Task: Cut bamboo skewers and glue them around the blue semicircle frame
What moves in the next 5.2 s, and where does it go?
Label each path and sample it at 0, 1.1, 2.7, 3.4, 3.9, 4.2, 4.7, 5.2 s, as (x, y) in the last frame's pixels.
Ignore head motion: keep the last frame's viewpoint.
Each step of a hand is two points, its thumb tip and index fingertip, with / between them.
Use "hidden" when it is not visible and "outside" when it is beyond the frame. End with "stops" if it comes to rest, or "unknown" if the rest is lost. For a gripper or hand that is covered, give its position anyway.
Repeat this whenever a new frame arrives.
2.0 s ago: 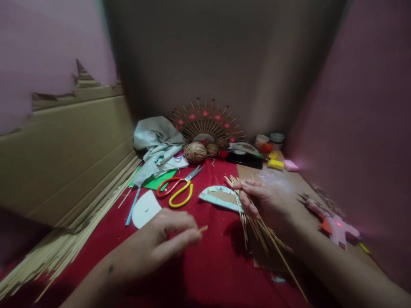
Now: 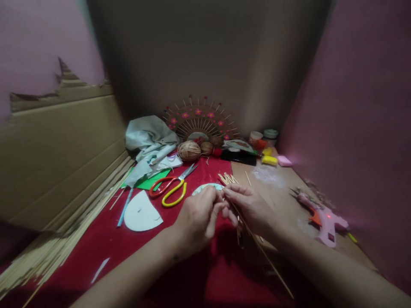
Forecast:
bundle of cut bamboo skewers: (243, 210) (243, 210) (253, 189) (275, 193) (282, 193) (274, 193) (269, 196) (257, 191)
short bamboo skewer: hidden (238, 232) (238, 232) (239, 195) (236, 197) (234, 198) (230, 199) hidden
left hand: (221, 203)/(221, 210) (242, 211)/(236, 202) (234, 211)/(230, 213) (243, 225)/(241, 227) unknown
right hand: (223, 190)/(220, 198) (242, 184)/(251, 191) (245, 195)/(245, 188) (252, 189)/(251, 184) (249, 189)/(254, 184) (250, 188)/(252, 182) (248, 190)/(252, 185) (242, 182)/(242, 180)

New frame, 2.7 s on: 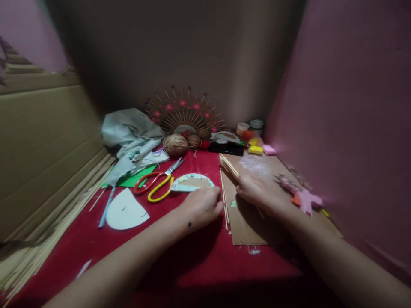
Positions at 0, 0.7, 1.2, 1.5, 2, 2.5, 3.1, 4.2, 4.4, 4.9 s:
bundle of cut bamboo skewers: (236, 177) (261, 179) (280, 181) (268, 183) (260, 190) (236, 191) hidden hidden (259, 154) (209, 167)
short bamboo skewer: (224, 198) (223, 184) (220, 186) (218, 187) (215, 188) hidden hidden hidden hidden hidden
left hand: (220, 201)/(217, 203) (230, 213)/(227, 215) unknown
right hand: (231, 184)/(232, 178) (237, 178)/(236, 173) (234, 178)/(238, 173) (235, 177)/(237, 171) (233, 179)/(237, 174) (226, 172)/(226, 170) (234, 168)/(234, 173) (233, 169)/(230, 180) (230, 172)/(228, 180) (214, 173)/(218, 175)

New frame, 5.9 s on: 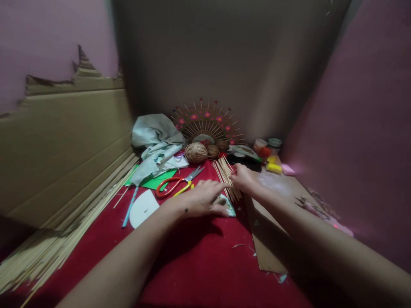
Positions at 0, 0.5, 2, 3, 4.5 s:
blue-edged semicircle frame: (218, 205) (211, 202) (208, 208) (214, 214) (212, 215)
left hand: (225, 210)/(228, 186) (183, 191)/(184, 182) (151, 174)/(154, 170) (200, 222)/(204, 206) (205, 209)/(215, 208)
right hand: (227, 173)/(230, 169) (224, 181)/(226, 175) (214, 220)/(210, 202) (226, 227)/(216, 203) (220, 233)/(225, 217)

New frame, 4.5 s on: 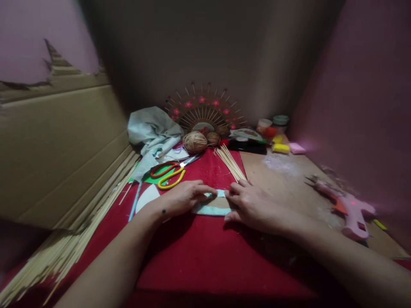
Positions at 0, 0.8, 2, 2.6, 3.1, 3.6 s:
short bamboo skewer: hidden hidden (191, 171) (211, 171) (189, 177) (184, 176)
left hand: (207, 198)/(218, 195) (203, 183)/(197, 190) (218, 183)/(219, 185) (216, 183)/(216, 182) (205, 178)/(208, 180) (204, 176)/(206, 179)
right hand: (224, 220)/(229, 203) (232, 171)/(234, 166) (227, 195)/(223, 200) (235, 189)/(234, 197) (274, 180)/(270, 182) (341, 210)/(351, 197)

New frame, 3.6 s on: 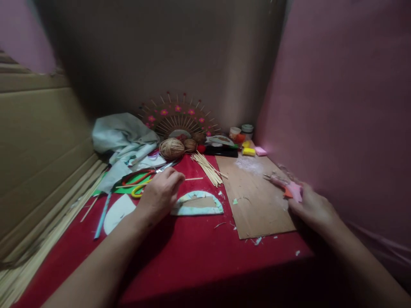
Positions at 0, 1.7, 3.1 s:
pink hot glue gun: (290, 189) (208, 200) hidden
short bamboo skewer: (161, 182) (150, 204) (155, 209)
left hand: (181, 180)/(183, 183) (147, 204)/(145, 208) (149, 209)/(150, 214)
right hand: (291, 197)/(297, 187) (211, 215)/(211, 213) unknown

